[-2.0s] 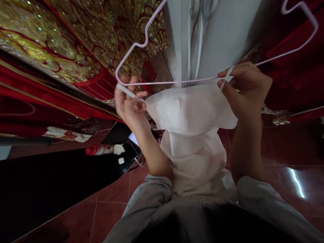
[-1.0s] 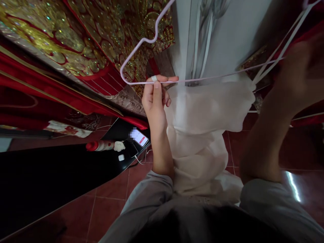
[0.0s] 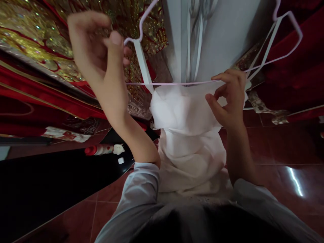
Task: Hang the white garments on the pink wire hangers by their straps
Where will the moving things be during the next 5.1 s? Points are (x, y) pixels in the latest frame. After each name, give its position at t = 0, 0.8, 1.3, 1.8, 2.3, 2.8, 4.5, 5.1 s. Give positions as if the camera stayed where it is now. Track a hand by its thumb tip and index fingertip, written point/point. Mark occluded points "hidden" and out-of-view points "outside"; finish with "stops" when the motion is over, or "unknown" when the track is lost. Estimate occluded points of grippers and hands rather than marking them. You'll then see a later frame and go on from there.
pink wire hanger: (195, 83) (196, 82) (202, 80) (198, 81) (196, 80) (195, 81) (195, 80) (190, 84)
white strappy dress: (191, 136) (199, 136) (196, 135) (190, 136) (190, 136) (191, 137) (197, 136) (188, 137)
left hand: (109, 31)/(98, 35) (144, 76)/(153, 83) (148, 78)/(157, 82) (99, 78)/(109, 73) (139, 86)/(120, 77) (122, 80)/(105, 71) (149, 71)/(152, 76) (160, 85)/(161, 88)
right hand: (207, 97)/(211, 80) (267, 53)/(263, 42) unknown

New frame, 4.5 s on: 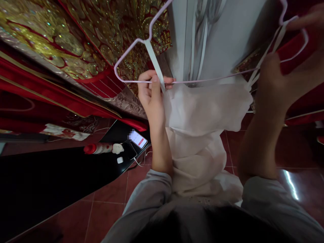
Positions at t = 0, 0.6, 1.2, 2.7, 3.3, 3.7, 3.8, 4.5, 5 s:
pink wire hanger: (200, 81) (194, 85) (194, 85) (205, 81) (198, 84) (199, 83) (200, 83) (198, 80) (205, 80)
white strappy dress: (200, 136) (191, 137) (194, 137) (201, 136) (192, 136) (192, 137) (192, 137) (195, 136) (199, 137)
left hand: (155, 71)/(157, 76) (167, 84)/(167, 88) (145, 83)/(147, 77) (157, 80)/(164, 85) (124, 64)/(121, 53) (134, 46)/(122, 46) (136, 43)/(134, 52) (133, 70)/(140, 78) (144, 77)/(150, 83)

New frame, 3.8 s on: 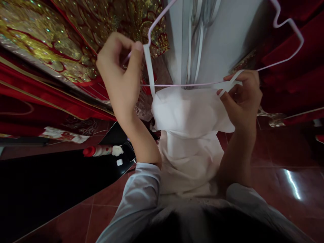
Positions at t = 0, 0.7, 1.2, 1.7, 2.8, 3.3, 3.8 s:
white strappy dress: (190, 138) (193, 137) (197, 137) (190, 138) (197, 136) (197, 134) (196, 137)
left hand: (133, 47)/(131, 56) (131, 74)/(138, 81) (142, 79)/(147, 86) (123, 75)/(150, 82) (152, 83)/(163, 90) (153, 84)/(164, 92) (155, 84)/(165, 93)
right hand: (217, 93)/(223, 83) (262, 70)/(284, 47) (248, 70)/(266, 42) (202, 100)/(204, 84) (255, 69)/(260, 50) unknown

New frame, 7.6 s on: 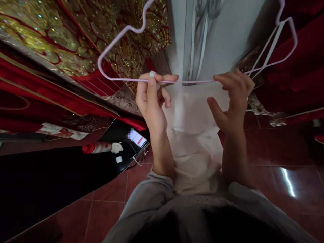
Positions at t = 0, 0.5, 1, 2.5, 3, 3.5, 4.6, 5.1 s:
pink wire hanger: (192, 82) (198, 80) (204, 79) (200, 76) (207, 80) (203, 78) (195, 82) (202, 80)
left hand: (149, 76)/(159, 83) (152, 75)/(162, 84) (157, 76)/(166, 85) (145, 68)/(151, 74) (147, 73)/(153, 76) (152, 72)/(156, 77) (147, 72)/(160, 82) (151, 76)/(164, 86)
right hand: (211, 99)/(215, 79) (273, 60)/(272, 31) (263, 72)/(279, 56) (304, 65)/(306, 40) unknown

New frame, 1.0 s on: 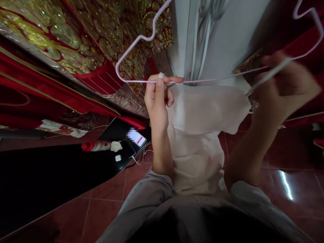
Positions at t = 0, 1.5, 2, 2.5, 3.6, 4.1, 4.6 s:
pink wire hanger: (205, 80) (201, 78) (208, 81) (205, 80) (196, 83) (204, 81) (209, 79)
left hand: (159, 76)/(168, 85) (147, 68)/(153, 74) (149, 73)/(155, 76) (154, 72)/(158, 77) (149, 72)/(161, 82) (152, 76)/(165, 87) (158, 76)/(167, 88)
right hand: (264, 75)/(280, 60) (304, 69)/(307, 45) unknown

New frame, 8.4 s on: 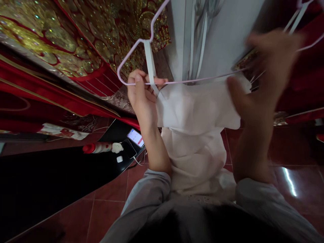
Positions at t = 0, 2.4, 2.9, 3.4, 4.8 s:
left hand: (135, 70)/(143, 76) (148, 81)/(156, 86) (149, 82)/(156, 85) (152, 81)/(159, 85) (146, 76)/(150, 79)

